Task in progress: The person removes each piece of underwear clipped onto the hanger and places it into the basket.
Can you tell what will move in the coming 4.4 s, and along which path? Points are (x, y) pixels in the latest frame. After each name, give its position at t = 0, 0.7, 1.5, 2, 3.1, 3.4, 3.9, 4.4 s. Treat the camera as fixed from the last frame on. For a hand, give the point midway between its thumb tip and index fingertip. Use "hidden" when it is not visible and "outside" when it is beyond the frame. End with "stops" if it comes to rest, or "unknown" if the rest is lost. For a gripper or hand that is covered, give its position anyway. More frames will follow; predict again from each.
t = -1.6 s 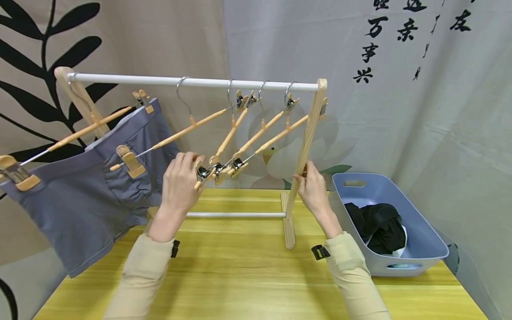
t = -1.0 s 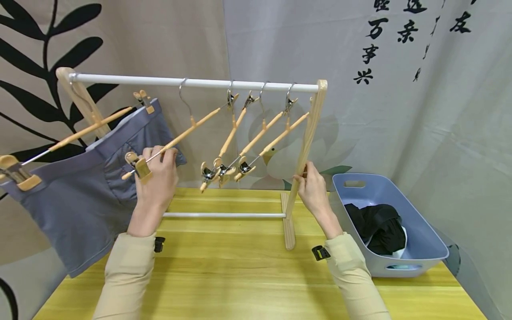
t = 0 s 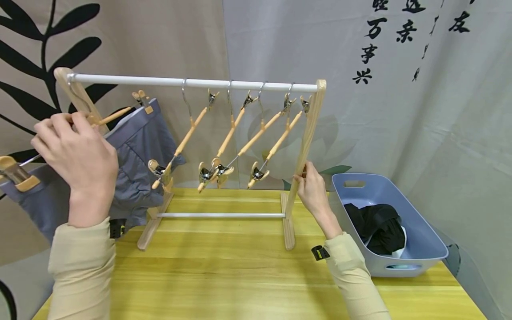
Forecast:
gray-blue boxer briefs: (128, 178) (127, 179) (127, 177) (126, 175) (133, 185) (142, 194) (163, 209) (180, 214)
wooden clip hanger: (96, 125) (92, 128) (95, 128) (95, 123) (111, 140) (125, 148) (149, 160) (164, 170)
left hand: (80, 119) (72, 137) (72, 137) (70, 132) (86, 150) (97, 157) (123, 168) (134, 183)

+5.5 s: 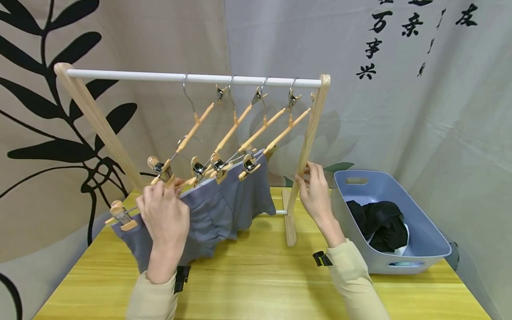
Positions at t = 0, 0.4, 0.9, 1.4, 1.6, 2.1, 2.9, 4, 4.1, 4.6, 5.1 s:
gray-blue boxer briefs: (205, 215) (214, 214) (227, 219) (235, 227) (236, 229) (236, 230) (237, 230) (214, 267) stops
wooden clip hanger: (196, 180) (206, 182) (220, 188) (232, 196) (232, 196) (233, 196) (234, 197) (234, 197) (234, 197) (232, 198) (240, 200)
left hand: (173, 187) (180, 189) (197, 192) (207, 196) (208, 196) (208, 197) (208, 197) (211, 197) (210, 197) (211, 197) (219, 200)
right hand: (295, 169) (296, 171) (289, 172) (284, 178) (285, 181) (286, 184) (287, 183) (287, 182) (286, 182) (281, 177) (254, 195)

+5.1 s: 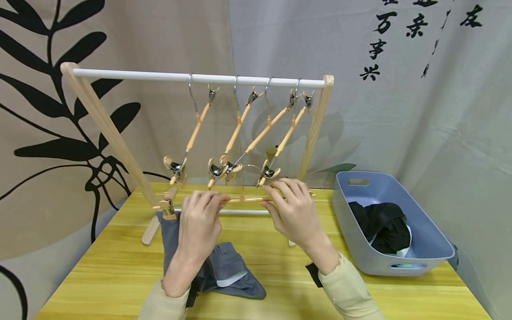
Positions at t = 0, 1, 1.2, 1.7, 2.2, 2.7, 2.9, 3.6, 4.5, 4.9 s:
wooden clip hanger: (242, 200) (249, 201) (251, 200) (256, 198) stops
left hand: (222, 199) (226, 200) (210, 193) (186, 189) (184, 190) stops

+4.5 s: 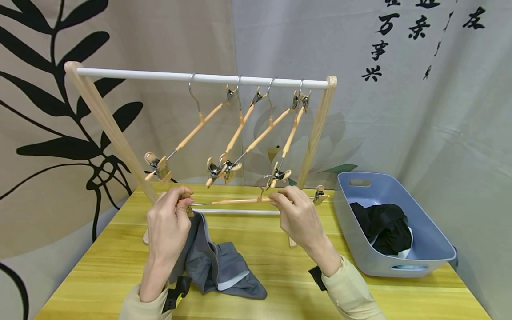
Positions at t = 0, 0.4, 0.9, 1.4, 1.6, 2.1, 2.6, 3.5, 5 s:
gray-blue boxer briefs: (214, 262) (214, 262) (219, 269) (219, 269) (219, 269) (219, 269) (219, 269) (219, 269) (235, 266)
wooden clip hanger: (258, 200) (258, 200) (259, 200) (259, 200) (259, 200) (255, 204) (253, 206) (244, 206) (234, 203)
left hand: (188, 193) (188, 193) (187, 193) (187, 196) (188, 192) (229, 203) (233, 208) (222, 206) (212, 205)
right hand: (266, 199) (267, 199) (266, 199) (267, 200) (268, 200) (263, 203) (262, 205) (239, 224) (238, 259)

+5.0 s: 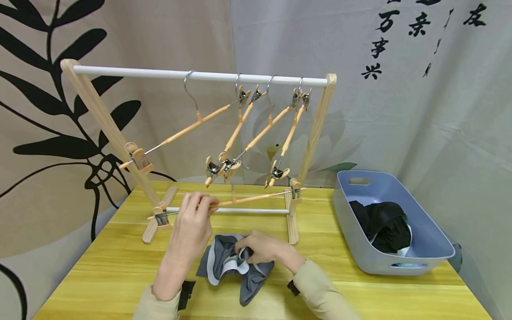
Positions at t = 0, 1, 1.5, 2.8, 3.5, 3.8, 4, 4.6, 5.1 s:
gray-blue boxer briefs: (234, 265) (342, 195) (374, 194) (373, 209) stops
wooden clip hanger: (234, 202) (229, 200) (227, 200) (218, 198) (217, 198) (216, 198) (212, 196) (187, 183) (159, 161)
left hand: (211, 204) (208, 204) (207, 204) (196, 202) (194, 202) (193, 202) (190, 200) (165, 190) (130, 170)
right hand: (238, 258) (348, 192) (385, 188) (338, 175) (298, 164) stops

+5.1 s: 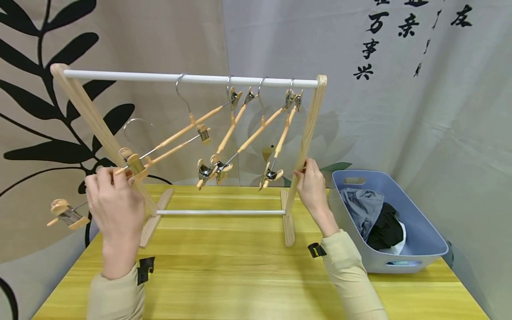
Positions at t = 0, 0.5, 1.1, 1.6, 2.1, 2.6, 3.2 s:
wooden clip hanger: (152, 164) (132, 142) (134, 120) (142, 117) (150, 122) (154, 125) (159, 121)
left hand: (123, 173) (102, 148) (105, 122) (113, 121) (123, 126) (131, 127) (145, 134)

